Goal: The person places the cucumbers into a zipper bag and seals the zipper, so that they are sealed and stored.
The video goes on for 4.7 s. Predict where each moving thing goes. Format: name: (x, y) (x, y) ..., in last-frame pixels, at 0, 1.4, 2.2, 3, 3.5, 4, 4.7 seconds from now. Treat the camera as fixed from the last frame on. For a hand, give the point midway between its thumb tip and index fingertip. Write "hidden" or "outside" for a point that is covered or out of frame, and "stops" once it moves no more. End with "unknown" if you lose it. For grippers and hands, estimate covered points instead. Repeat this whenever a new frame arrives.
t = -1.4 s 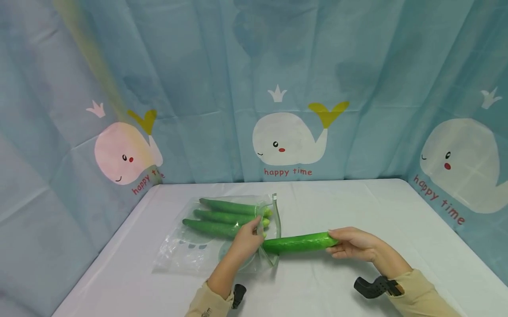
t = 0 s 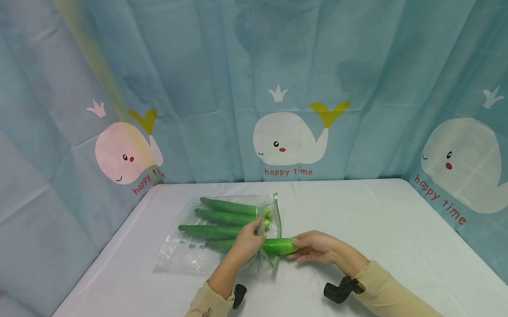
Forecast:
green cucumber: (254, 247) (217, 252) (226, 253) stops
left hand: (258, 229) (258, 230) (259, 209) (264, 194) (262, 192) (261, 195) (259, 191)
right hand: (284, 246) (267, 239) (271, 205) (266, 198) (264, 201) (265, 203) (265, 208)

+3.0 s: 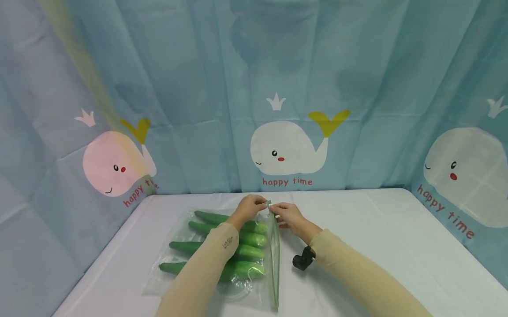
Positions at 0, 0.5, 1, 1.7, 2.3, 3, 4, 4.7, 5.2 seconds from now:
left hand: (262, 206) (260, 203) (259, 206) (257, 202) (257, 198) (256, 197) stops
right hand: (264, 210) (263, 213) (263, 215) (263, 220) (267, 229) (267, 230) (269, 240) (269, 248) (270, 256)

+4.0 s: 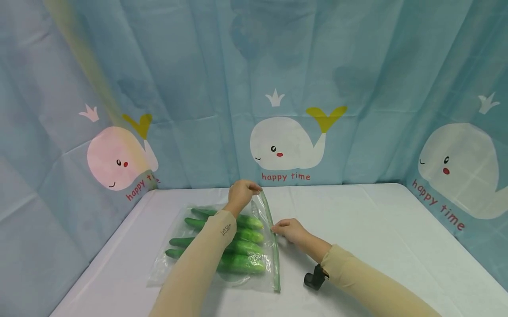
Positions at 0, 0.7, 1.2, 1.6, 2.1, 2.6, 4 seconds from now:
right hand: (267, 232) (268, 240) (269, 247) (269, 250) (270, 255) (271, 262) (273, 280)

